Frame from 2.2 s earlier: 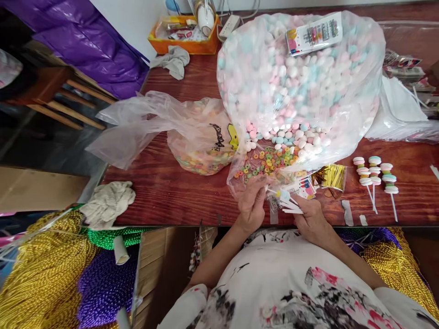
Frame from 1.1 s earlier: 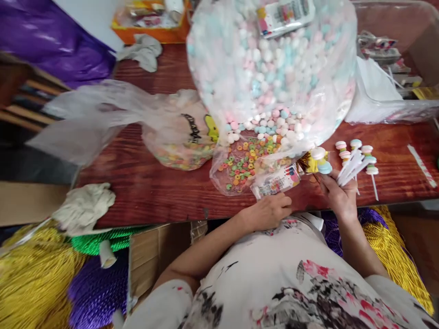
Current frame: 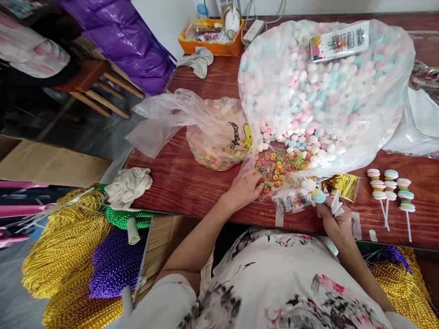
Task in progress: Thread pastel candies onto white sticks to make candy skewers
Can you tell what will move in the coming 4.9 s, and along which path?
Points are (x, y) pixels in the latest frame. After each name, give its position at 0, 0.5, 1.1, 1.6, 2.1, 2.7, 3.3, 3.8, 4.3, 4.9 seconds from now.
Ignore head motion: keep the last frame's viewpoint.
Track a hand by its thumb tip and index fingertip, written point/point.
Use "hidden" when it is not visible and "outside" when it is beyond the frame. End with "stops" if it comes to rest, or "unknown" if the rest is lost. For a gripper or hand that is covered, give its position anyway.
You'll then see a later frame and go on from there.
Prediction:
bundle of white sticks: (337, 206) (296, 219) (302, 214) (297, 210) (297, 222) (318, 210) (325, 205) (338, 204) (328, 204) (324, 203)
candy skewer with blue bottom candy: (315, 192) (280, 202) (285, 199) (280, 200) (281, 202) (299, 199) (311, 195) (320, 194) (315, 197) (312, 197)
left hand: (260, 185)/(263, 183) (264, 192)/(257, 186) (273, 199)/(264, 190) (265, 192)/(260, 190) (269, 187)/(271, 186) (292, 189)/(293, 187) (292, 179)/(301, 181) (261, 152)/(266, 150) (268, 159)/(271, 154) (264, 149)/(267, 150)
right hand: (318, 205)/(322, 217) (298, 216)/(283, 210) (301, 213)/(286, 208) (289, 210)/(290, 221) (295, 216)/(281, 214) (303, 210)/(303, 222) (314, 204)/(313, 216) (323, 203)/(325, 216) (323, 208)/(321, 217) (319, 208)/(320, 217)

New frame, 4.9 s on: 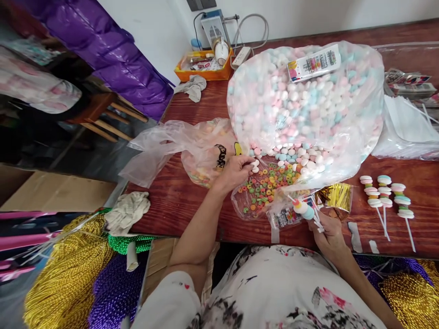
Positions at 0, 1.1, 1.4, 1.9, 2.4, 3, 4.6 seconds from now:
bundle of white sticks: (317, 217) (305, 227) (301, 226) (298, 225) (298, 223) (303, 220) (334, 216)
candy skewer with blue bottom candy: (305, 210) (294, 213) (288, 213) (286, 213) (282, 219) (287, 212) (401, 214)
white candy: hidden hidden (257, 187) (266, 195) (273, 199) (275, 193) hidden
left hand: (253, 166)/(257, 166) (256, 186)/(263, 185) (260, 189)/(259, 187) (268, 204)/(262, 201) (271, 207)/(272, 210) (271, 203)/(271, 187) (255, 171)/(262, 172)
right hand: (312, 221)/(314, 232) (309, 226)/(299, 227) (304, 228)/(295, 228) (302, 226)/(297, 233) (289, 225)/(295, 239) (291, 219)/(294, 234) (326, 219)/(322, 203)

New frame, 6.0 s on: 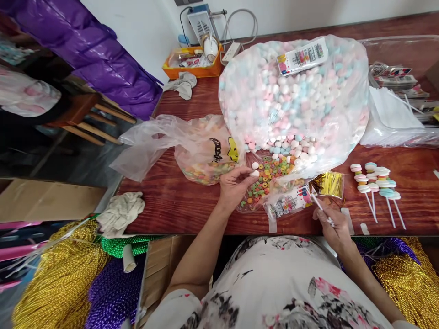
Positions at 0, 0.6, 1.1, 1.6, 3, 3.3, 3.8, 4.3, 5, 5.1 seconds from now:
bundle of white sticks: (324, 212) (295, 221) (304, 217) (297, 209) (290, 218) (292, 219) (291, 219) (298, 218) (328, 201) (329, 201)
candy skewer with white bottom candy: hidden (277, 196) (280, 198) (281, 190) (275, 194) (275, 194) (273, 195) (275, 197) (305, 190) (306, 190)
white candy: (254, 173) (267, 184) (273, 188) (273, 182) hidden hidden hidden hidden hidden hidden
white candy: (255, 165) (255, 165) (255, 165) hidden (265, 185) (265, 183) (262, 183) (268, 191) hidden hidden
left hand: (257, 177)/(254, 173) (271, 191)/(267, 181) (275, 196)/(278, 191) (253, 168)/(259, 169) (266, 190)/(264, 182) (264, 186)/(261, 180) (264, 189)/(259, 180) (270, 198)/(269, 193) (252, 188)/(258, 181) (240, 187)/(247, 181)
right hand: (317, 211)/(309, 200) (292, 215)/(279, 198) (288, 213)/(278, 201) (292, 208)/(281, 196) (292, 219)/(276, 199) (294, 218)/(280, 202) (292, 218)/(277, 201) (291, 216)/(279, 204) (303, 199)/(301, 209) (305, 199)/(302, 208)

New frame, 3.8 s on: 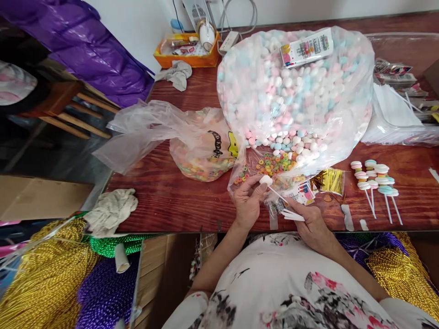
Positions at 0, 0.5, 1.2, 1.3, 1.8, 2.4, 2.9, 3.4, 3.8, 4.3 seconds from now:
bundle of white sticks: (293, 216) (301, 216) (331, 198) (332, 198) (312, 206) (300, 212) (278, 214) (275, 210) (280, 205) (296, 202)
candy skewer with white bottom candy: (275, 192) (278, 194) (308, 187) (309, 187) (297, 193) (289, 198) (270, 199) (267, 198) (272, 192) (273, 196)
white candy: (265, 180) (272, 188) hidden hidden hidden hidden hidden hidden hidden hidden
left hand: (267, 185)/(261, 177) (273, 195)/(272, 190) (253, 185)/(260, 178) (240, 184)/(247, 178) (246, 188)/(248, 190) (251, 188)/(254, 188) (245, 188)/(239, 184) (253, 194)/(251, 191) (259, 186)/(261, 180) (259, 190)/(263, 183)
right hand: (294, 215)/(279, 198) (294, 214)/(281, 201) (306, 196)/(303, 206) (307, 196)/(304, 205) (300, 208)/(302, 218) (295, 210)/(292, 218) (282, 213)/(275, 218) (279, 210)/(268, 212) (281, 207)/(274, 211) (276, 205)/(281, 220)

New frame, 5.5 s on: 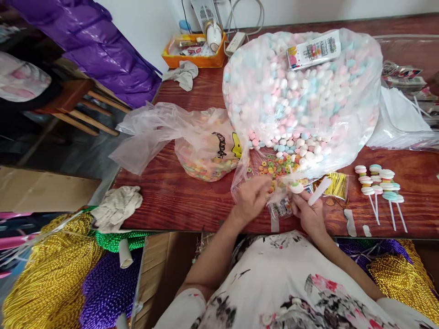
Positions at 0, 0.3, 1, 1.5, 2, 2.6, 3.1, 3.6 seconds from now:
bundle of white sticks: (319, 191) (310, 193) (300, 208) (314, 207) (334, 199) (321, 201) (292, 210) (286, 213)
candy skewer with white bottom candy: (296, 187) (293, 188) (288, 198) (295, 200) (314, 189) (305, 192) (285, 197) (282, 200)
pale blue candy: hidden hidden hidden hidden hidden (275, 158) (265, 179) (264, 183)
left hand: (268, 182)/(275, 176) (263, 165)/(266, 166) (275, 184)/(272, 180) (298, 203)/(293, 201) (281, 154)/(287, 151) (279, 164)/(276, 164) (265, 181)/(266, 170) (266, 187)/(267, 175)
right hand: (293, 194)/(288, 199) (293, 197)/(293, 211) (292, 207)/(295, 222) (292, 207)/(293, 223) (311, 196)/(307, 208) (306, 200)/(307, 214) (293, 211)/(280, 210) (290, 215)/(279, 217)

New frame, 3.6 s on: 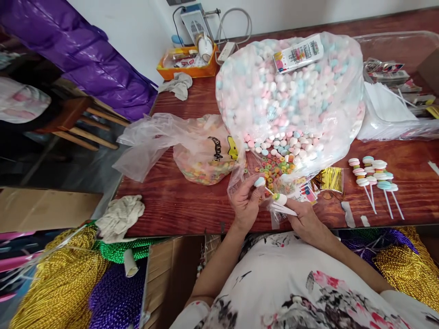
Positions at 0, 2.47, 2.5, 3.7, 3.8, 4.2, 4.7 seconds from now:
bundle of white sticks: (284, 209) (298, 200) (300, 200) (294, 206) (293, 204) (299, 208) (326, 192)
candy skewer with white bottom candy: (279, 197) (286, 190) (287, 190) (281, 192) (281, 193) (284, 194) (304, 178)
pale blue candy: (260, 182) (281, 186) (283, 185) (277, 188) (278, 188) (283, 190) (302, 173)
left hand: (262, 186)/(262, 174) (262, 165)/(268, 161) (262, 165)/(268, 160) (269, 185)/(265, 175) (271, 185)/(263, 168) (279, 187)/(269, 168) (263, 152)/(261, 154)
right hand: (288, 211)/(277, 214) (293, 198)/(294, 210) (294, 198)/(295, 210) (289, 205)/(284, 215) (286, 203)/(285, 214) (285, 207)/(285, 216) (304, 189)/(300, 197)

